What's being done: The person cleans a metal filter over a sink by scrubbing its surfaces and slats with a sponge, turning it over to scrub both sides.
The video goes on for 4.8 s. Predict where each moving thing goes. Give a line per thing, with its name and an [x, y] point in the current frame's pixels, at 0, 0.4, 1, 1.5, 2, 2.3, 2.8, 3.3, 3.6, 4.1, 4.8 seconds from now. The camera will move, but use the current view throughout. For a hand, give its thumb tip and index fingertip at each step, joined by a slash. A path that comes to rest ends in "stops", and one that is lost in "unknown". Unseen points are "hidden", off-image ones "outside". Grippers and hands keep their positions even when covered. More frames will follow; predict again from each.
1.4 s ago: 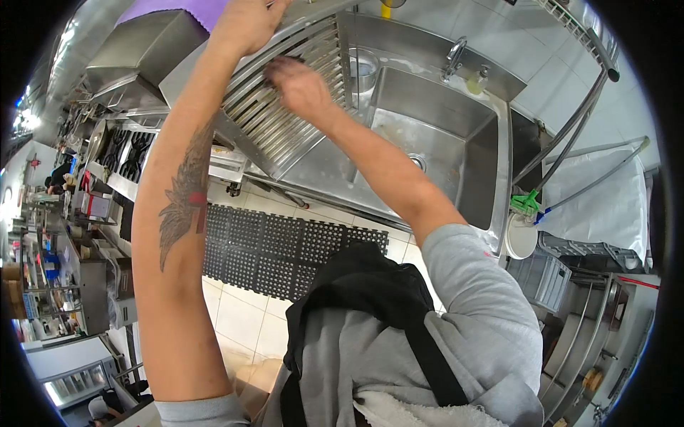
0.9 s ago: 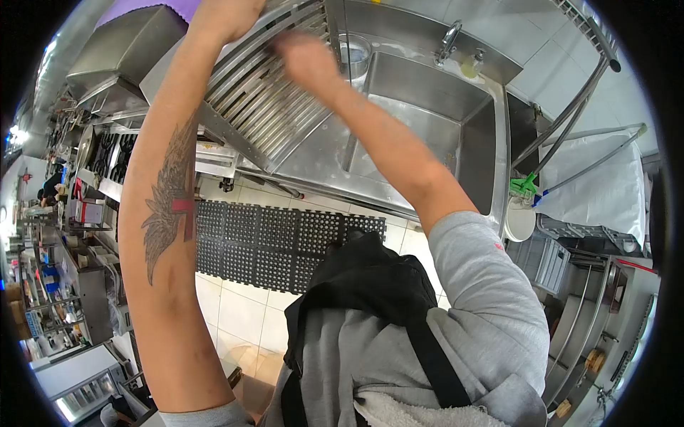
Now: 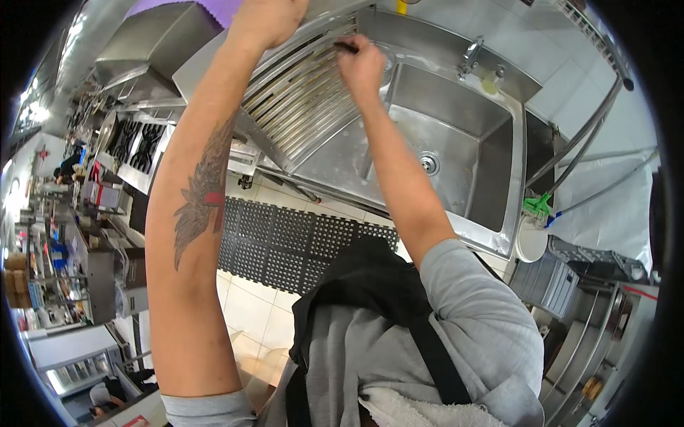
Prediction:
dark scouring sponge: [347, 48] [316, 52] [307, 61] [324, 50] [317, 53] [293, 71] [317, 93] [289, 110] [308, 100] [286, 96] [283, 95]
left hand: outside/[292, 5] outside/[286, 2] outside outside outside outside/[289, 0] outside/[292, 2] outside/[287, 3] outside/[282, 4] outside/[278, 3] outside/[275, 4]
right hand: [337, 51]/[343, 44] [315, 66]/[305, 58] [323, 60]/[309, 53] [318, 72]/[303, 61] [312, 66]/[306, 53] [293, 82]/[291, 80] [306, 84]/[308, 78] [278, 105]/[277, 94] [293, 94]/[296, 89] [287, 96]/[287, 94] [288, 95]/[285, 93]

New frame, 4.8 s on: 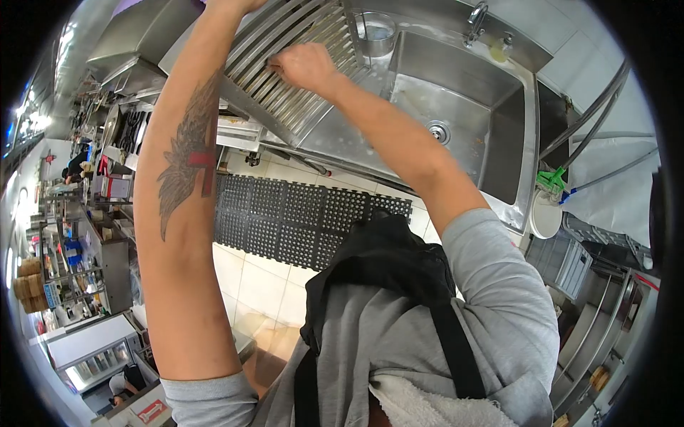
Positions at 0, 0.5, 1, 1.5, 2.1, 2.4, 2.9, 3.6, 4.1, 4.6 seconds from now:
slatted metal hood filter: [286, 56] [287, 54] [286, 53] [287, 58] [330, 5] outside [283, 31] [277, 61] [282, 56] [281, 53]
dark scouring sponge: [276, 67] [360, 83] [296, 60] [455, 136] [366, 13] [371, 35] [419, 60] outside [273, 34] [309, 3]
right hand: [280, 66]/[278, 66] [343, 68]/[348, 68] [295, 59]/[294, 55] [447, 120]/[454, 123] [374, 19]/[369, 12] [362, 37]/[365, 35] [414, 52]/[416, 50] [315, 16]/[311, 8] [287, 38]/[278, 28] [317, 11]/outside

